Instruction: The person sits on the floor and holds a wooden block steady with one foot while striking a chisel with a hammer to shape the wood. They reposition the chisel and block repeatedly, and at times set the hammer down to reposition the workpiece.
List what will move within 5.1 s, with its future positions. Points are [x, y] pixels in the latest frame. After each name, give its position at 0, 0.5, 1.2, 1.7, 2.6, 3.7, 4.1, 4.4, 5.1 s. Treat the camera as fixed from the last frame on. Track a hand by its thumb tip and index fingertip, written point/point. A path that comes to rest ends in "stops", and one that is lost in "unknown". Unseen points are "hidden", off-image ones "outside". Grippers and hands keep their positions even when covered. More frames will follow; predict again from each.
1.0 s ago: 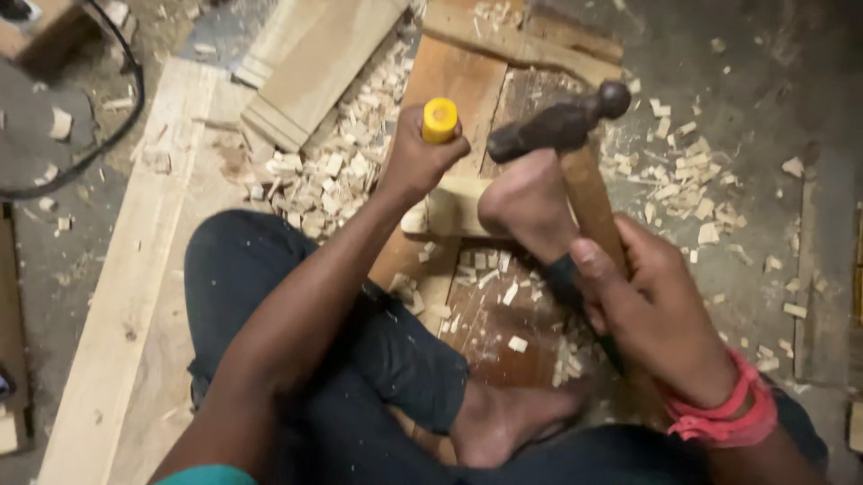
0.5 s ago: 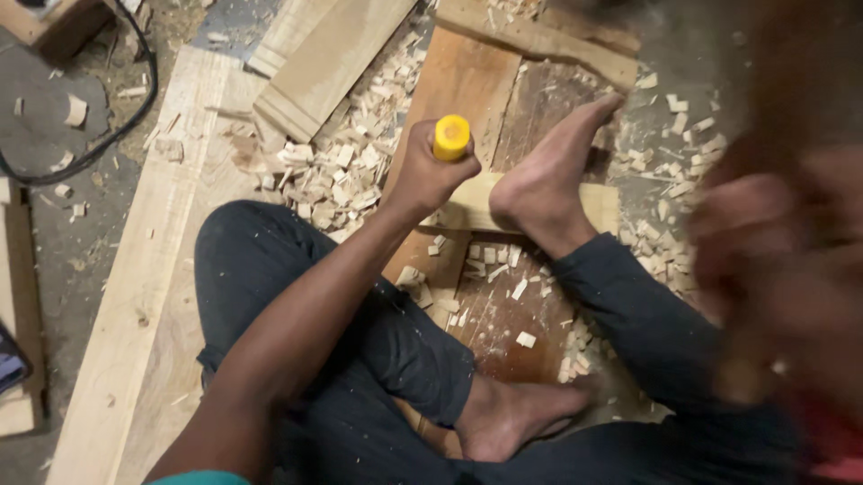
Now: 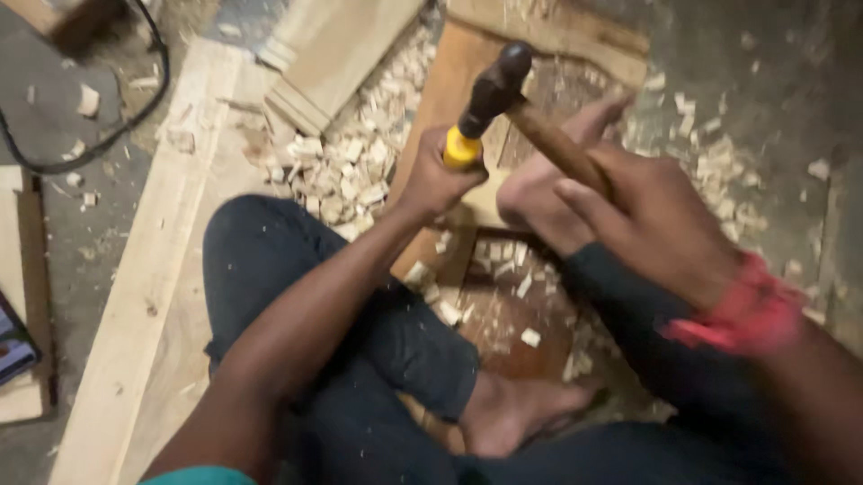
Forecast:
ball-peen hammer with wooden handle: [553, 141] [551, 165] [823, 325] [652, 119] [649, 282] outside [342, 26] [322, 47] [261, 12]
yellow-handled chisel: [458, 156] [455, 147] [457, 169] [458, 174] [386, 174] [393, 138] [394, 137] [373, 136] [395, 144]
left hand: [488, 169]/[479, 160] [486, 160]/[476, 155] [484, 180]/[474, 176] [485, 188]/[474, 184] [402, 141]/[391, 146] [390, 105]/[385, 108] [393, 104]/[389, 107] [361, 113]/[362, 120] [386, 113]/[383, 116]
right hand: [592, 199]/[640, 133] [568, 226]/[579, 213] [594, 165]/[602, 149] [583, 191]/[587, 153] [625, 279]/[624, 296] [337, 19]/outside [322, 35]/[281, 5] [329, 67]/[272, 21] [294, 44]/outside

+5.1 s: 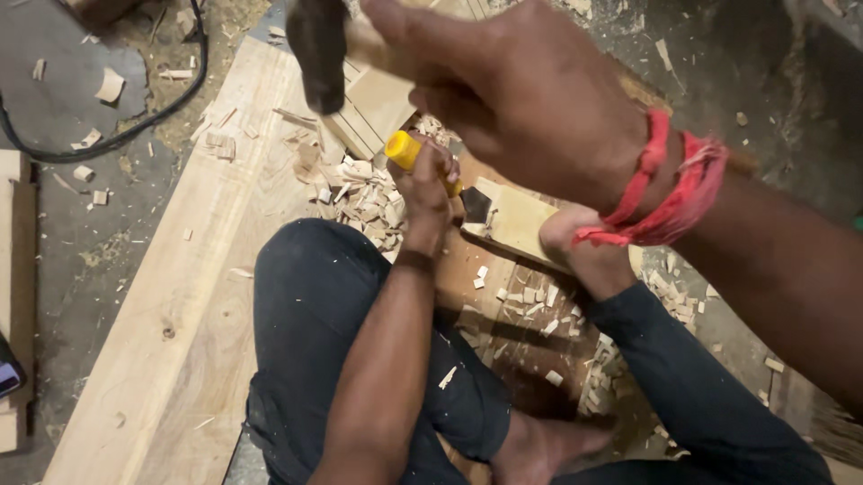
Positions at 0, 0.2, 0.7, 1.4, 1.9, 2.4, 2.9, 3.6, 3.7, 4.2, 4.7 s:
ball-peen hammer with wooden handle: [411, 65] [428, 75] [469, 134] [421, 88] [400, 37] [464, 151] [672, 273] [523, 414] [521, 419] [499, 408] [498, 395]
yellow-handled chisel: [434, 175] [436, 176] [443, 193] [433, 196] [438, 203] [442, 205] [457, 136] [436, 179] [449, 171] [428, 198] [494, 161]
short pale wooden block: [537, 229] [537, 229] [537, 229] [537, 229] [537, 229] [537, 229] [537, 229] [561, 226] [571, 224] [583, 243] [583, 243]
left hand: [431, 144]/[427, 145] [437, 147]/[432, 147] [427, 161]/[425, 169] [428, 167]/[423, 170] [440, 182]/[431, 179] [443, 180]/[439, 178] [486, 116]/[473, 114] [472, 221]/[477, 175] [482, 208]/[492, 169] [459, 222]/[475, 211] [531, 157]/[510, 159]
right hand: [430, 96]/[385, 18] [414, 94]/[375, 49] [439, 139]/[414, 107] [440, 119]/[406, 46] [430, 108]/[391, 64] [455, 166]/[416, 105] [658, 300]/[660, 251] [514, 420]/[517, 382] [503, 429]/[508, 391] [491, 418]/[497, 387] [492, 403]/[490, 384]

